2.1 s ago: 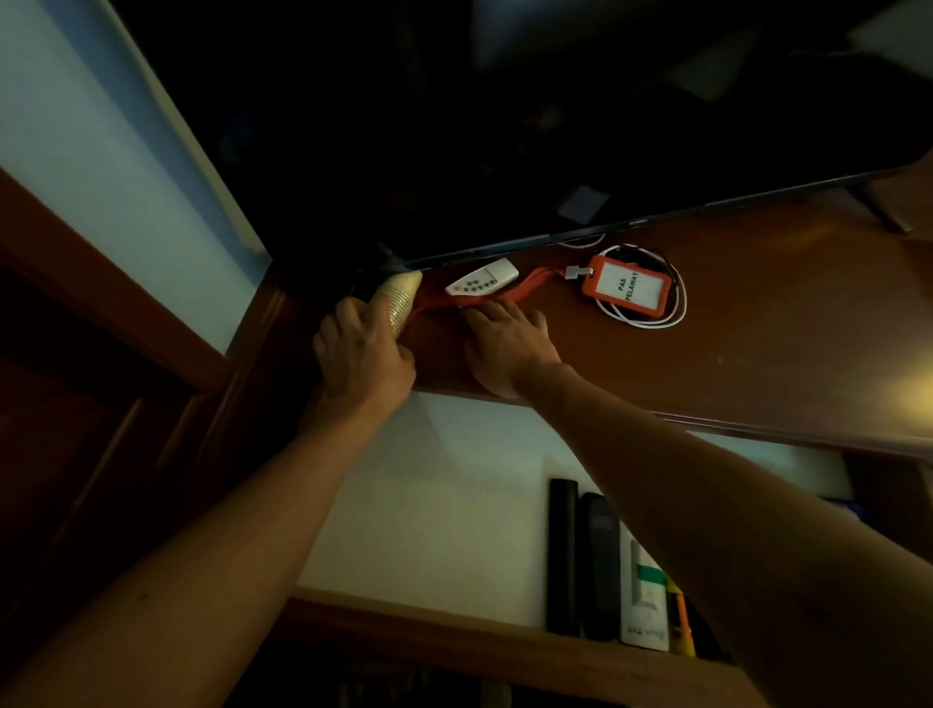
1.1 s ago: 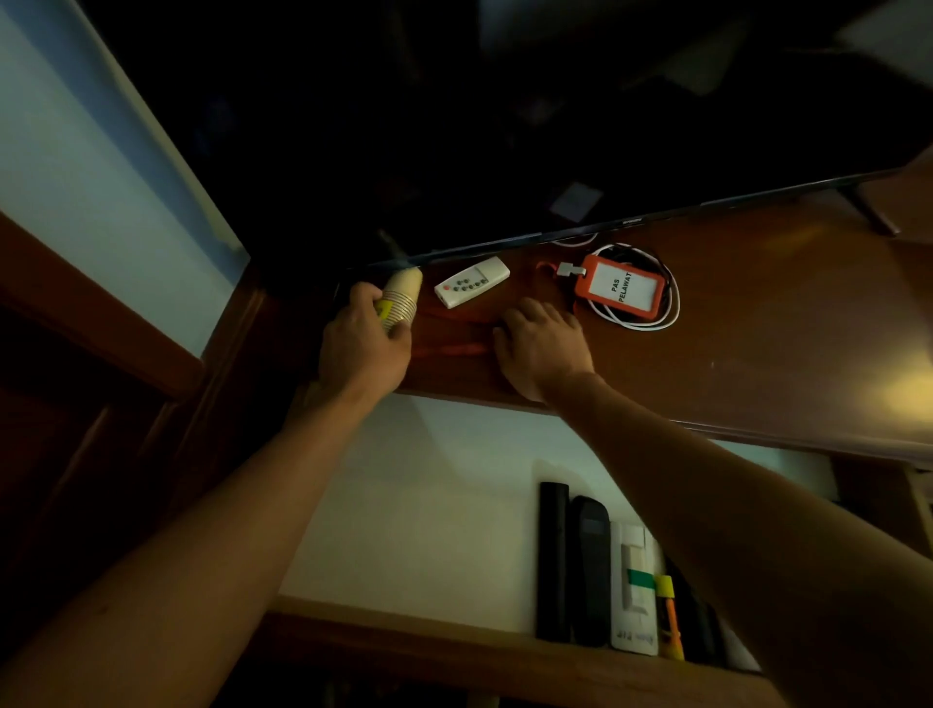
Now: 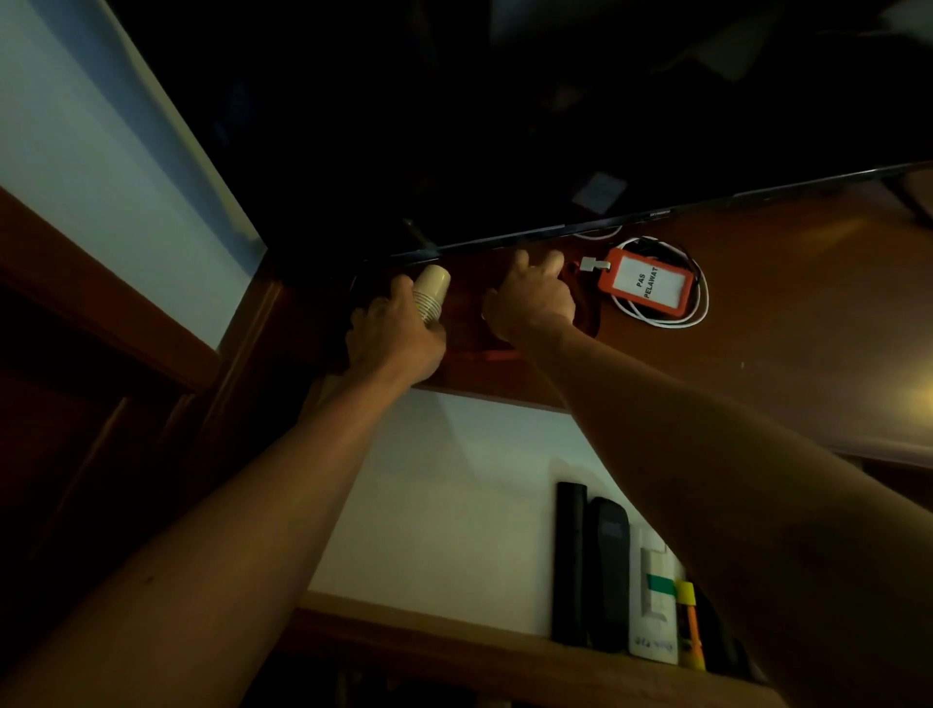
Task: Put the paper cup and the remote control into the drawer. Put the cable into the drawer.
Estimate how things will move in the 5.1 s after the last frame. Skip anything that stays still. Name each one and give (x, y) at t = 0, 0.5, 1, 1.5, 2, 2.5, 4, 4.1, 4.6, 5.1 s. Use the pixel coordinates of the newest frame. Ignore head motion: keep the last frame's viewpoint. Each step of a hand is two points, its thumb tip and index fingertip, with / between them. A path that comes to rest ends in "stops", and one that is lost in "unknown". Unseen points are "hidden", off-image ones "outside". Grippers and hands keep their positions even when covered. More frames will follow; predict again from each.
stack of paper cups: (420, 311) (432, 312) (478, 388) (476, 495) (487, 539) (496, 548) (513, 559) stops
small white remote control: (498, 278) (503, 280) (548, 393) (538, 526) (538, 560) (538, 593) stops
left hand: (439, 323)/(408, 289) (452, 327)/(417, 286) (510, 413)/(475, 365) (505, 512)/(476, 470) (506, 539)/(483, 488) (520, 553)/(496, 506) (540, 523)/(518, 475) (555, 499)/(538, 452) (593, 373)/(594, 340) (630, 315)/(653, 245)
right hand: (491, 292)/(521, 260) (489, 296)/(524, 253) (516, 412)/(557, 357) (517, 544)/(548, 489) (525, 562)/(543, 515) (544, 571)/(542, 535) (569, 538)/(556, 505) (576, 517)/(567, 489) (654, 394)/(649, 399) (716, 300)/(715, 287)

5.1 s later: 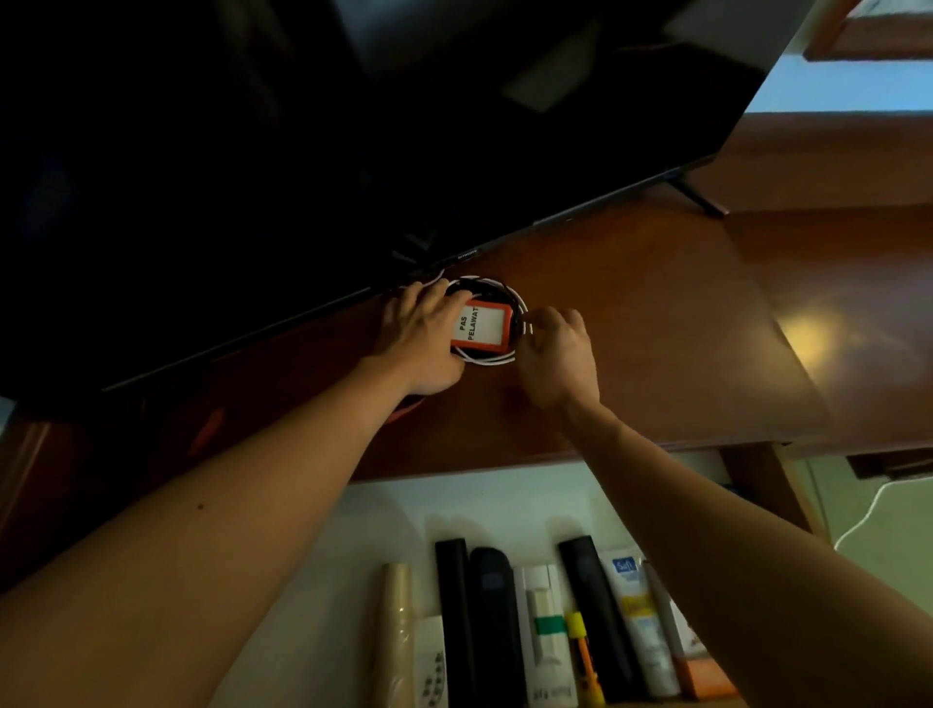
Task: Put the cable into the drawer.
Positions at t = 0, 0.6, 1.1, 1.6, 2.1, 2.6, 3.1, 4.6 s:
coiled black and white cable: (485, 320) (479, 321) (475, 332) (506, 344) (535, 426) (537, 530) (541, 490) (515, 528)
red card holder with lanyard: (475, 324) (421, 334) (365, 335) (365, 354) stops
left hand: (457, 361)/(463, 287) (408, 370)/(390, 315) (413, 375)/(391, 336) (452, 396)/(426, 353) (450, 398)/(426, 353) (451, 402)/(428, 355) (450, 400)/(427, 354) (451, 419)/(443, 385)
right hand: (524, 333)/(527, 317) (490, 299)/(516, 290) (497, 319)/(518, 306) (543, 335)/(553, 321) (579, 423)/(576, 424) (574, 523)/(571, 515) (574, 488)/(576, 479) (505, 484)/(507, 483)

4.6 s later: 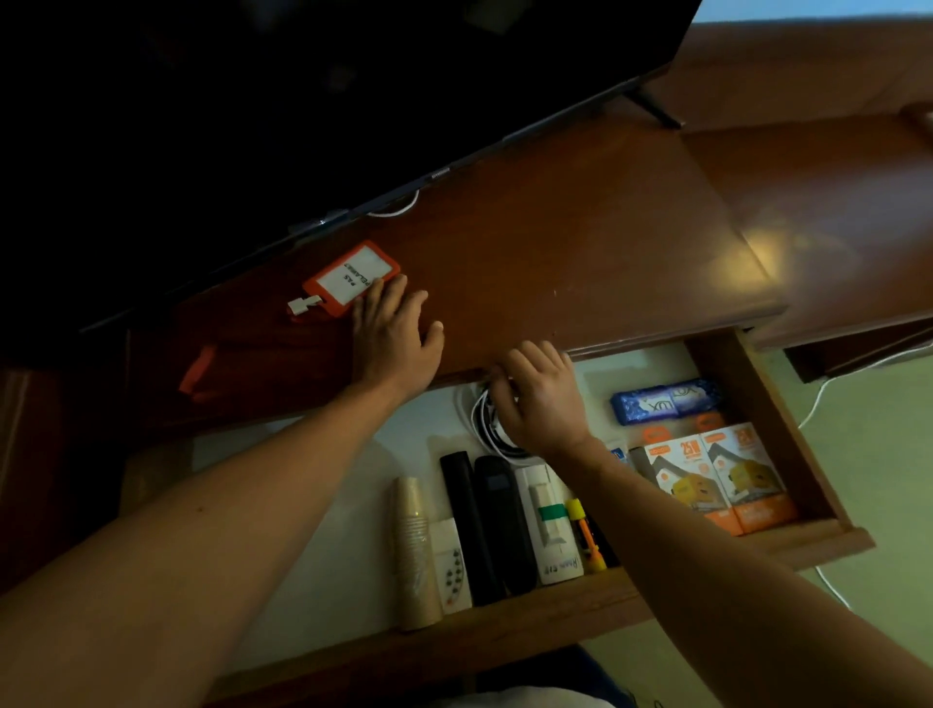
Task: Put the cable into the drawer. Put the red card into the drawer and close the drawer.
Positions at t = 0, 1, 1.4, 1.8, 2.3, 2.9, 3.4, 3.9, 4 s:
coiled black and white cable: (509, 423) (520, 407) stops
red card holder with lanyard: (351, 277) (370, 275) (462, 316) (570, 257) (665, 336) (743, 252) (708, 312) (700, 264) (697, 284)
left hand: (437, 322)/(423, 293) (360, 330)/(302, 289) (400, 338)/(368, 280) (520, 285)/(554, 289) (599, 273)/(593, 278) (665, 314)/(657, 339) (614, 275)/(639, 267) (646, 318)/(629, 302) (644, 317)/(634, 298)
right hand: (499, 368)/(500, 370) (391, 297)/(383, 235) (478, 328)/(472, 304) (574, 277)/(557, 238) (658, 299)/(636, 280) (713, 229)/(726, 206) (710, 289)/(672, 272) (688, 254)/(701, 224) (685, 279)/(693, 244)

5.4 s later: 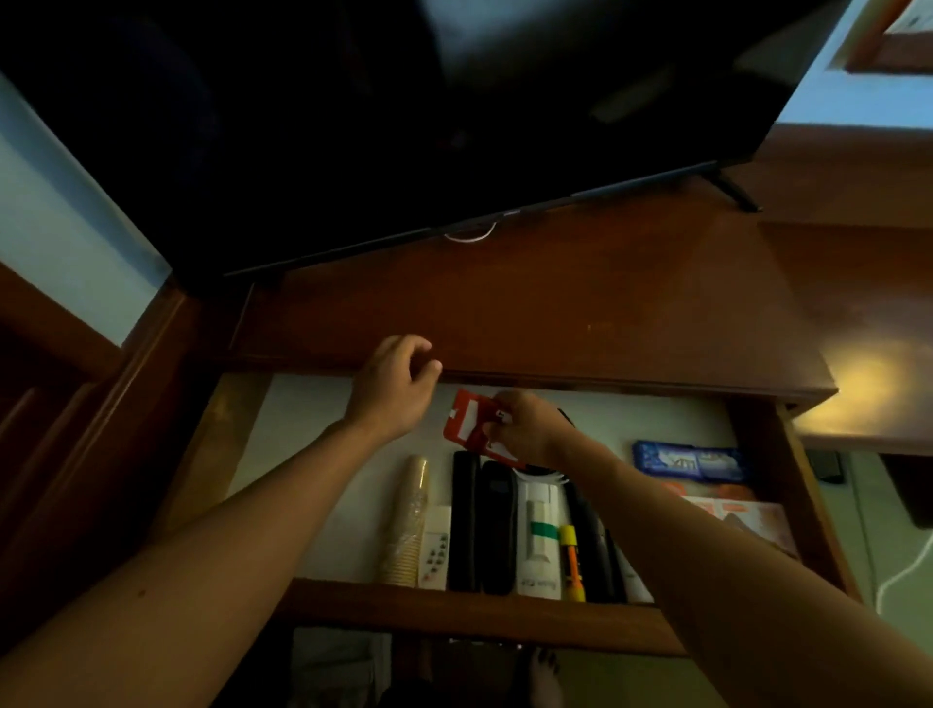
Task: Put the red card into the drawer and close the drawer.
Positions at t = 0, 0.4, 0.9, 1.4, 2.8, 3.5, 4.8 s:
red card holder with lanyard: (483, 426) (440, 414) (433, 421) (431, 425) (447, 468) (447, 468) hidden
wooden drawer: (496, 507) (496, 507) (496, 507) (496, 507) (486, 499) (490, 448) (507, 402)
left hand: (436, 358)/(428, 342) (418, 339)/(409, 300) (416, 337)/(404, 301) (416, 338)/(404, 302) (444, 637)/(430, 553) (453, 525)/(412, 443) (474, 371)/(461, 319)
right hand: (487, 424)/(489, 401) (448, 417)/(446, 393) (445, 425)/(444, 407) (443, 427)/(447, 404) (561, 656)/(577, 563) (555, 535)/(600, 455) (581, 370)/(581, 313)

